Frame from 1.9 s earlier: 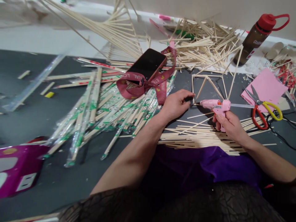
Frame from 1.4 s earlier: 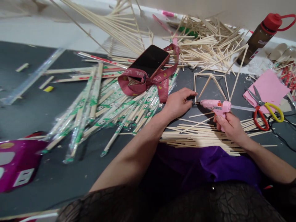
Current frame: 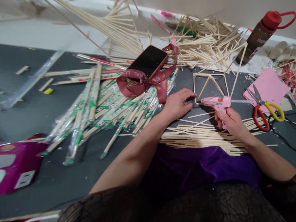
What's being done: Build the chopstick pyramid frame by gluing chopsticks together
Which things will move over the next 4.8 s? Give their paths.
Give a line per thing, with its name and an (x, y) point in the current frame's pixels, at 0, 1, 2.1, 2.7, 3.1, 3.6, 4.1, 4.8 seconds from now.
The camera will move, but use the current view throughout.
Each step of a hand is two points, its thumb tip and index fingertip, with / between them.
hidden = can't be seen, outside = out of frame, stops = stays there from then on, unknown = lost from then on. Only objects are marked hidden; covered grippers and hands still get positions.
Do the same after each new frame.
pink hot glue gun: (219, 104) (227, 112) (277, 94) stops
left hand: (191, 104)/(197, 98) (192, 103)/(196, 98) (195, 105)/(196, 101) (195, 104)/(197, 101) (196, 102)/(195, 104) (195, 103)/(194, 105) (195, 102)/(194, 104) (193, 100)/(191, 104)
right hand: (217, 112)/(216, 118) (227, 124)/(222, 130) (279, 95)/(278, 97) (257, 91)/(255, 88) (236, 100)/(234, 97) (229, 103)/(226, 106) (229, 104)/(225, 105) (227, 98)/(225, 97)

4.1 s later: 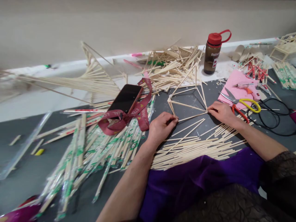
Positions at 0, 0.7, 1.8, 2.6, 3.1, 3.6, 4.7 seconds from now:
right hand: (209, 110)/(207, 112) (204, 106)/(203, 105) (253, 67)/(252, 70) (224, 72)/(226, 74) outside (228, 97)/(223, 97) (237, 25)/(236, 28)

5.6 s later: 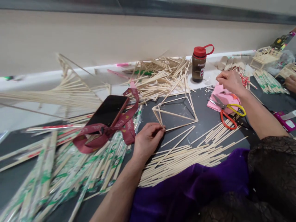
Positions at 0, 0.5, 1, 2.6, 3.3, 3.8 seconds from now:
right hand: (218, 80)/(216, 82) (212, 90)/(209, 91) unknown

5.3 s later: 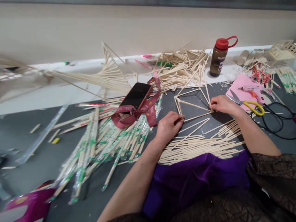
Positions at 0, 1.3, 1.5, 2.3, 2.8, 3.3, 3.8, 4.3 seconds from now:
chopstick pyramid frame: (194, 102) (194, 108) (194, 108) (194, 108) (194, 108) (194, 101) stops
left hand: (181, 119)/(183, 120) (184, 100)/(184, 99) (184, 101)/(184, 99) (176, 94)/(175, 89) (166, 98)/(167, 94) (177, 109)/(175, 112) (176, 109)/(176, 111) (176, 99)/(173, 95)
right hand: (211, 107)/(212, 110) (187, 101)/(188, 104) (188, 97)/(191, 103) (244, 67)/(242, 71) (217, 89)/(215, 91) (207, 100)/(208, 101) stops

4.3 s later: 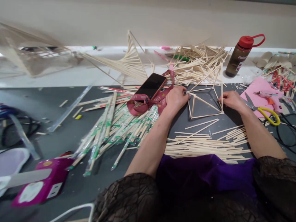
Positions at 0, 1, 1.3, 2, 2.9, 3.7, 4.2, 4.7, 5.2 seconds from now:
left hand: (187, 95)/(185, 91) (186, 97)/(185, 90) (185, 96)/(186, 92) (184, 95)/(184, 89) (186, 94)/(187, 91) (184, 97)/(181, 99) stops
right hand: (220, 100)/(220, 101) (219, 100)/(217, 102) (218, 101)/(216, 103) (219, 101)/(217, 103) (220, 102)/(218, 103) (219, 88)/(215, 88) (214, 88)/(205, 88) (224, 90)/(220, 91) (226, 88)/(222, 89)

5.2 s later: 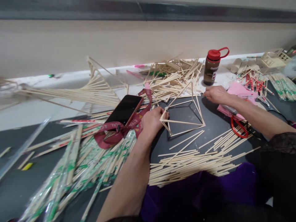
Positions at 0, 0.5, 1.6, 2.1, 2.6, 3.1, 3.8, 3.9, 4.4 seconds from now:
single bare wooden chopstick: (186, 140) (186, 140) (186, 140) (186, 140) (186, 140) (186, 141) (185, 145) (183, 145) (180, 149)
left hand: (166, 113)/(164, 116) (166, 113)/(164, 116) (163, 124)/(165, 123) (172, 132)/(173, 126) (167, 136)/(169, 135) (166, 148)/(167, 148) (166, 148)/(167, 145) (166, 148)/(166, 145) (165, 146)/(166, 150)
right hand: (207, 96)/(205, 97) (202, 96)/(200, 95) (208, 124)/(206, 118) (208, 122)/(207, 117) (207, 127)/(206, 127) (199, 138)/(200, 139) (204, 138)/(203, 139) (203, 139)/(202, 140) (198, 146)/(200, 147)

